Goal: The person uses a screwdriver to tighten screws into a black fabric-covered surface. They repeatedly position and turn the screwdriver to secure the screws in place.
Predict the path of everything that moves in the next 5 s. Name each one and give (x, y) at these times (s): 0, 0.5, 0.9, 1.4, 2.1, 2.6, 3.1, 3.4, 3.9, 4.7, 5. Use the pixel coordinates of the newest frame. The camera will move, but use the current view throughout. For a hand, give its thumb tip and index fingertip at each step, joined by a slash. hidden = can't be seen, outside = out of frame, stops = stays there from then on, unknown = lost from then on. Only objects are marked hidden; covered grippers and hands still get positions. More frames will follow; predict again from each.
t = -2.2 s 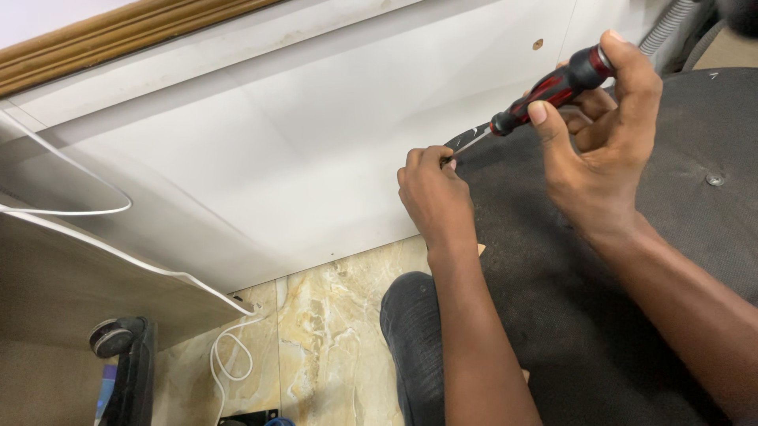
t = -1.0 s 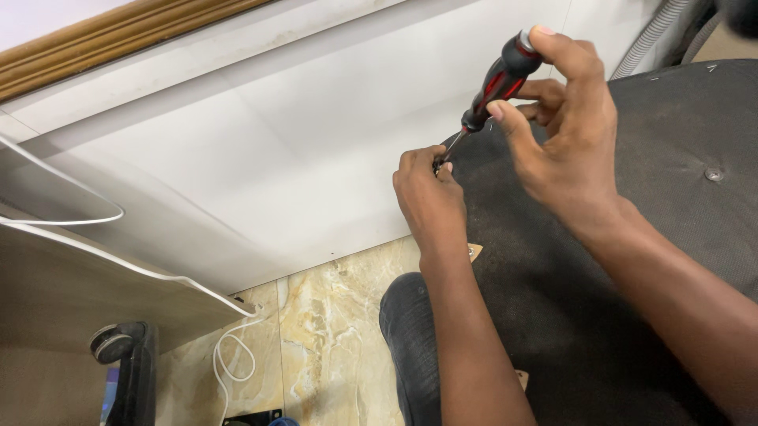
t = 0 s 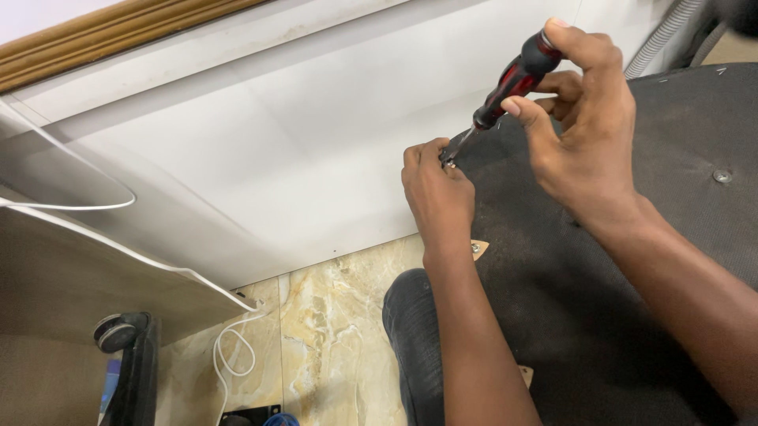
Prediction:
red and black screwdriver: (509, 88) (522, 86) (506, 98) (499, 86) (506, 94) (490, 102) (501, 105) (495, 108) (498, 97) (484, 103) (499, 101)
left hand: (448, 170)/(445, 148) (439, 168)/(440, 146) (436, 170)/(442, 151) (428, 172)/(433, 156) (431, 172)/(436, 153) (432, 171)/(435, 155) (432, 172)/(437, 157) (433, 168)/(438, 156) (435, 169)/(439, 156) (435, 169)/(441, 156) (440, 172)/(443, 154)
right hand: (509, 102)/(555, 36) (523, 102)/(574, 34) (507, 113)/(557, 46) (509, 94)/(549, 46) (511, 97)/(559, 35) (494, 112)/(535, 55) (504, 111)/(551, 43) (504, 108)/(544, 57) (507, 107)/(553, 48) (487, 113)/(528, 57) (492, 111)/(542, 47)

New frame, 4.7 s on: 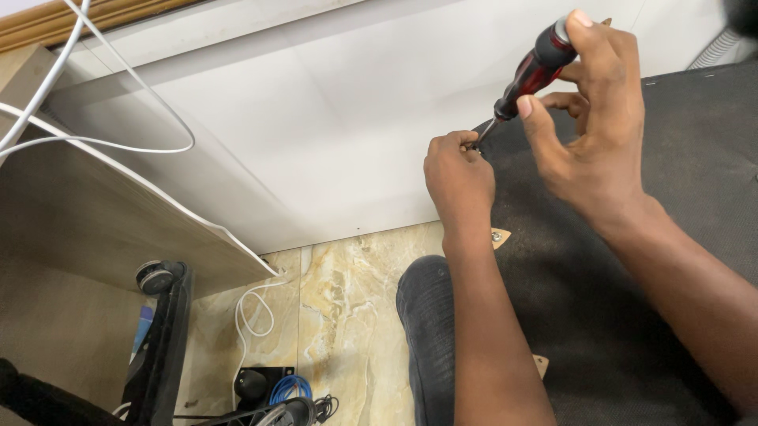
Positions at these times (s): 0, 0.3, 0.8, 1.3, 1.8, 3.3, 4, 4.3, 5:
red and black screwdriver: (527, 80) (542, 81) (538, 71) (531, 76) (546, 70) (551, 66) (548, 64) (533, 74) (535, 72)
left hand: (466, 152)/(474, 140) (471, 156)/(477, 138) (481, 151)/(477, 139) (480, 148)/(474, 137) (484, 148)/(478, 138) (463, 163)/(456, 125) (474, 154)/(480, 137) (470, 155)/(474, 135) (477, 155)/(479, 139)
right hand: (528, 94)/(578, 33) (533, 93)/(593, 26) (543, 76)/(578, 25) (527, 89)/(574, 32) (537, 88)/(589, 31) (572, 78)/(620, 25) (558, 72)/(597, 10) (536, 73)/(570, 23) (526, 82)/(581, 26)

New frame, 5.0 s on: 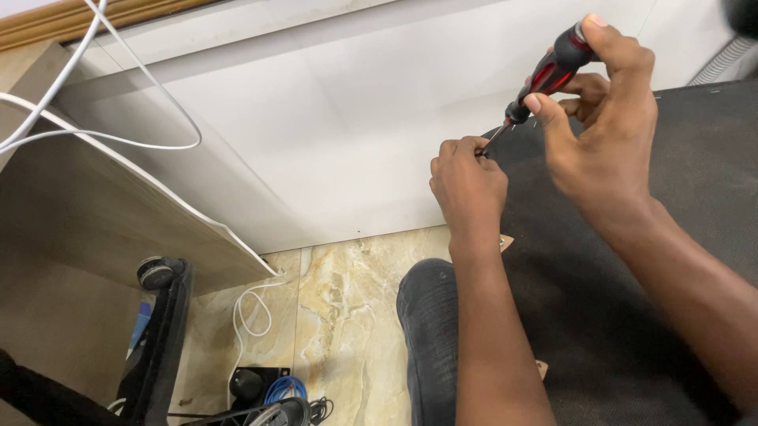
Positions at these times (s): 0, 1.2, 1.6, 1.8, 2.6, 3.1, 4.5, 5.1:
red and black screwdriver: (541, 83) (535, 85) (536, 88) (527, 90) (527, 89) (523, 86) (532, 89) (572, 82)
left hand: (482, 162)/(483, 147) (486, 156)/(485, 147) (494, 153)/(490, 152) (489, 148)/(490, 153) (498, 142)/(493, 147) (492, 143)/(492, 143) (522, 123)/(505, 105) (513, 151)/(494, 132)
right hand: (532, 92)/(587, 40) (526, 94)/(573, 36) (527, 92)/(581, 45) (520, 103)/(566, 45) (526, 91)/(567, 41) (524, 101)/(555, 35) (512, 106)/(536, 42) (575, 80)/(612, 37)

